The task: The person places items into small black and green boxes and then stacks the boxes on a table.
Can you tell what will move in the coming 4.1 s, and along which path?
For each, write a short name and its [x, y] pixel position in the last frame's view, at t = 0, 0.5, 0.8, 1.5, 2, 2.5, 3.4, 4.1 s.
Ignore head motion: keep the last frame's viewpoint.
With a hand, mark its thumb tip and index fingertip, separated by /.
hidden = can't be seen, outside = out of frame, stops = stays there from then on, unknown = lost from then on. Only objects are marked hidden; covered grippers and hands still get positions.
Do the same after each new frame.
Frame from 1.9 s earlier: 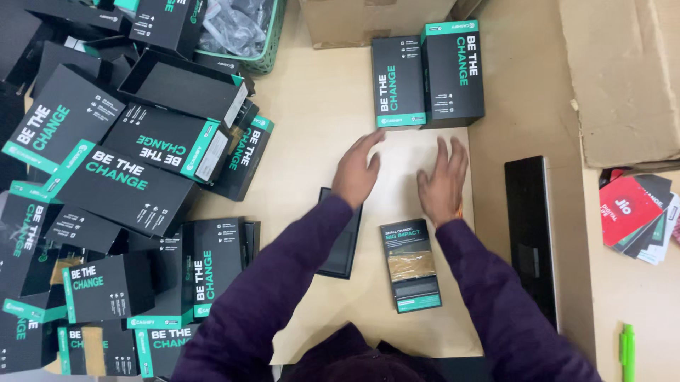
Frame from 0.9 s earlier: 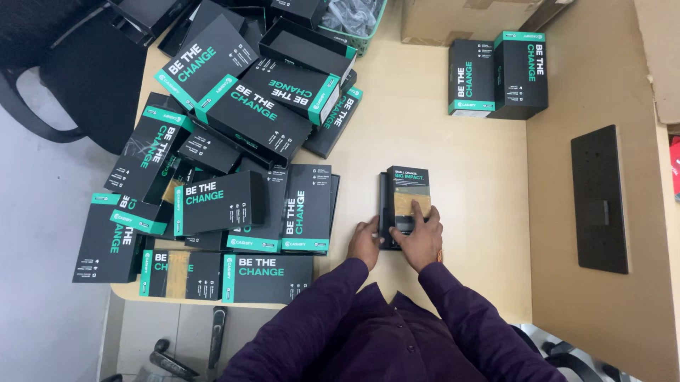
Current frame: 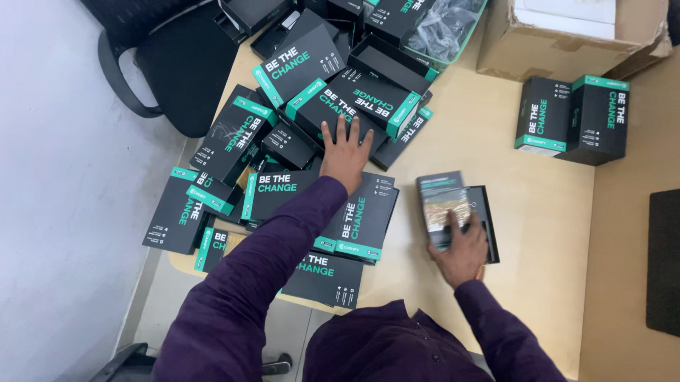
taped Big Impact box: [444, 210] [431, 219] [441, 211] stops
black and green box lid: [331, 115] [391, 159] [419, 231] [446, 256] [446, 226] [474, 235] [493, 248] [483, 263]
black box base with phone outline: hidden [320, 122] [320, 122] [325, 125] [360, 153] [443, 229] [480, 239] [468, 250]
left hand: [358, 168]/[371, 128] [392, 177]/[406, 158] [425, 270]/[438, 263] [333, 138]/[299, 104] [344, 166]/[311, 134] [433, 239]/[428, 221] [459, 230]/[479, 238] [455, 245]/[476, 254]
right hand: [430, 245]/[455, 212] [421, 241]/[446, 219] [448, 235]/[439, 221] [457, 265]/[452, 250] [453, 241]/[450, 219] [479, 248]/[474, 227] [483, 265]/[526, 236] [475, 282]/[516, 250]

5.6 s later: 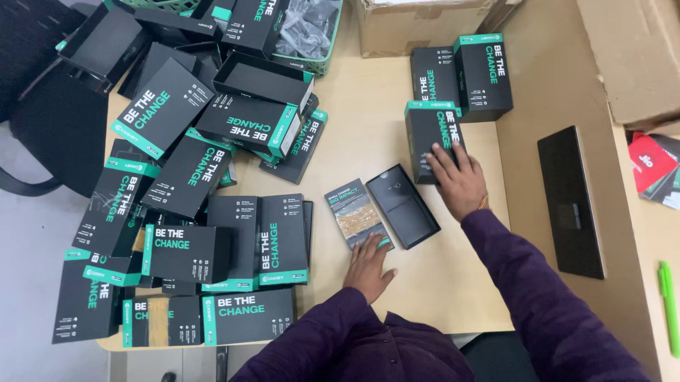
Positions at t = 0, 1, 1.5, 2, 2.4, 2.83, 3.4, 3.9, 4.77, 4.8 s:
taped Big Impact box: [358, 219] [351, 215] [393, 251] stops
black and green box lid: [436, 140] [429, 70] stops
black Be The Change box cover: [248, 124] [248, 124] [219, 123] [281, 213] [317, 230] [310, 253] [308, 235] stops
black box lid with green corners: [263, 81] [263, 81] [263, 81] [263, 81] [263, 81] [303, 192] [292, 253] [334, 246] [349, 233] [349, 233]
box base with white interior: hidden hidden hidden [194, 137] [194, 137] [194, 137] [232, 128] [342, 155] [394, 200] [394, 200]
black Be The Change box: [187, 253] [187, 253] [187, 253] [187, 253] [187, 253] [187, 253] [187, 253] [187, 253] [168, 246] [170, 247]
slim Be The Change box: [299, 147] [299, 147] [299, 147] [299, 147] [299, 147] [299, 147] [299, 147] [299, 147] [270, 148] [271, 146]
left hand: [394, 269]/[388, 242] [358, 274]/[357, 244] [306, 283]/[308, 263] [298, 223]/[278, 209] [319, 249]/[289, 221] [272, 230]/[286, 215] [254, 259]/[287, 251] [304, 255]/[305, 240] [201, 258]/[147, 259] [203, 260]/[149, 260]
right hand: [440, 181]/[428, 155] [331, 240]/[330, 208] [267, 159]/[240, 132] [314, 251]/[298, 231] [277, 120]/[269, 93] [292, 236]/[296, 220] [255, 146]/[274, 119] [363, 178]/[371, 168] [242, 202]/[243, 176] [242, 194]/[241, 165]

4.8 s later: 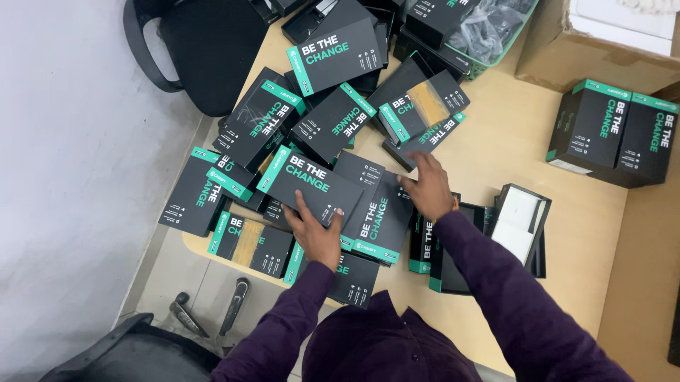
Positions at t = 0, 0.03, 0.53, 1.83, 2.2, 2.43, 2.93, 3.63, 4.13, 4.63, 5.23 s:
black Be The Change box: [309, 188] [311, 190] [346, 211] stops
taped Be The Change box: [424, 106] [424, 106] [437, 114] [468, 275] [443, 274] [455, 256] [547, 155] [551, 126] [547, 132] stops
slim Be The Change box: [427, 141] [426, 139] [465, 187] stops
black box lid with green end: [399, 82] [399, 82] [399, 82] [399, 82] [399, 82] [399, 82] [399, 82] [399, 82] [424, 95] [458, 142] [539, 278]
left hand: [341, 212]/[295, 192] [343, 214]/[297, 193] [378, 261]/[363, 230] [432, 232]/[459, 241] [423, 266]/[429, 256] [430, 231]/[437, 230] [521, 178]/[515, 153] [528, 152]/[535, 137] [412, 109]/[408, 78] [434, 125]/[442, 119] [514, 260]/[510, 248]
right hand: [399, 178]/[409, 155] [399, 171]/[409, 145] [440, 134]/[413, 99] [440, 285]/[483, 247] [417, 293]/[449, 246] [431, 328]/[444, 275] [539, 192]/[541, 159] [549, 156]/[547, 137] [515, 184]/[524, 164] [505, 215]/[514, 196] [568, 298]/[532, 279]

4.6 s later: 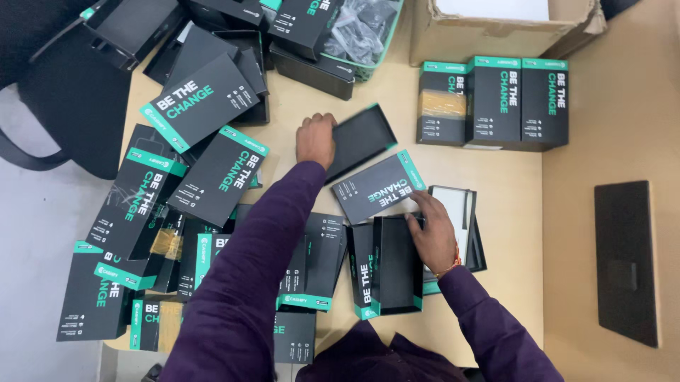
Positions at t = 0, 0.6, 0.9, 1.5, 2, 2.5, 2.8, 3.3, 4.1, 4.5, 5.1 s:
black box lid with green corners: [398, 264] [398, 264] [401, 271] [403, 296] [386, 302] [380, 295] [408, 307] [387, 278] [387, 278] [387, 278] hidden
box base with white interior: [453, 223] [453, 223] [453, 223] [453, 223] [453, 223] [453, 223] [453, 223] [469, 229] [415, 286] [384, 319] hidden
black box lid with green end: [358, 141] [452, 268] [462, 289] [444, 305] [422, 323] [411, 313] [454, 326] [499, 311] [448, 274] [414, 303] [403, 300]
left hand: [326, 133]/[332, 124] [419, 268]/[415, 255] [381, 281]/[374, 250] [383, 312]/[390, 275] [391, 345]/[398, 299] [386, 323]/[375, 278] [422, 287]/[414, 253] [458, 207]/[453, 196] [416, 297]/[432, 267] [386, 329]/[406, 287] [390, 322]/[397, 293]
right hand: [409, 216]/[413, 195] [481, 289]/[451, 272] [480, 317]/[459, 300] [434, 341]/[474, 293] [414, 371]/[457, 310] [398, 339]/[437, 300] [450, 350]/[483, 322] [503, 331]/[542, 308] [449, 316]/[481, 266] [402, 365]/[446, 307] outside/[407, 344]

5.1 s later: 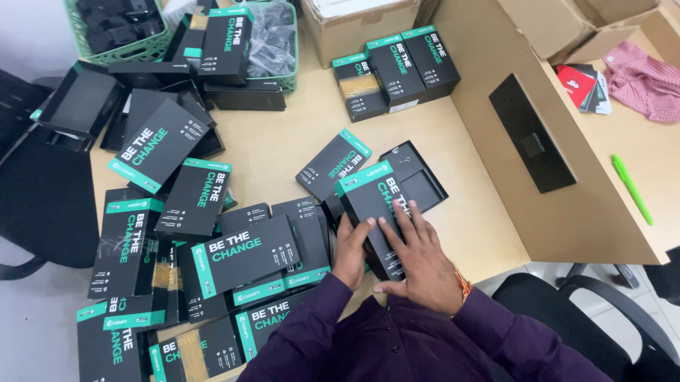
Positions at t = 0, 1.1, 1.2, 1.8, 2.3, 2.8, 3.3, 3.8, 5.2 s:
taped Big Impact box: [393, 214] [393, 214] [393, 214] [393, 214] [393, 214] [393, 214] [403, 200] [431, 215] hidden
black box tray with SIM pin: [416, 177] [416, 177] [416, 177] [416, 177] [416, 177] [416, 177] [416, 177] [468, 193] [366, 203]
black Be The Change box cover: [333, 212] [333, 212] [333, 212] [333, 212] [357, 235] [364, 225] stops
black box lid with green corners: hidden [384, 226] [384, 227] [396, 262] [448, 273] [489, 241] [522, 197] [506, 174] [406, 189]
black box lid with green end: [380, 218] [361, 77] [362, 80] stops
left hand: [370, 219]/[369, 205] [360, 212]/[347, 184] [361, 217]/[342, 189] [367, 247]/[356, 224] [381, 256]/[334, 244] [393, 230]/[380, 204] [431, 181]/[416, 158] [477, 188]/[461, 178] [385, 199]/[391, 195]
right hand: [373, 283]/[384, 216] [371, 101]/[354, 86] [371, 101]/[353, 85] [418, 257]/[404, 254] [467, 263]/[450, 266] [502, 234]/[483, 241] [516, 197]/[509, 189] [495, 178]/[495, 174] [389, 231]/[403, 177]

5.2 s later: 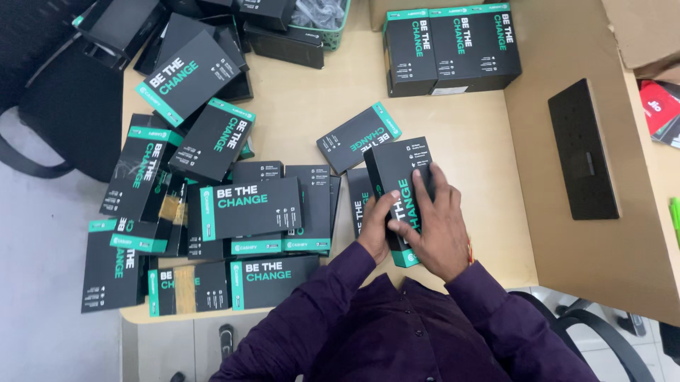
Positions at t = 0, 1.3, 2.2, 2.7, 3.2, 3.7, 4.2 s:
taped Big Impact box: hidden [462, 194] [440, 203] [426, 199] stops
black Be The Change box cover: [360, 202] [360, 202] [374, 215] [394, 195] stops
black box lid with green corners: [405, 199] [532, 15] [477, 41] [477, 41] [477, 41] [477, 41] hidden
black Be The Change box: [251, 209] [251, 209] [251, 209] [251, 209] [263, 204] [331, 224] [390, 212]
left hand: [393, 194]/[403, 190] [445, 249]/[418, 209] [379, 267]/[356, 234] [337, 261]/[337, 239] [242, 237]/[234, 185] [308, 237]/[278, 198] [285, 239]/[249, 221]
right hand: [385, 230]/[417, 177] [488, 109]/[499, 75] [424, 208]/[449, 177] [385, 230]/[404, 187] [296, 246]/[273, 189] [351, 259]/[332, 210] [387, 255]/[395, 208]

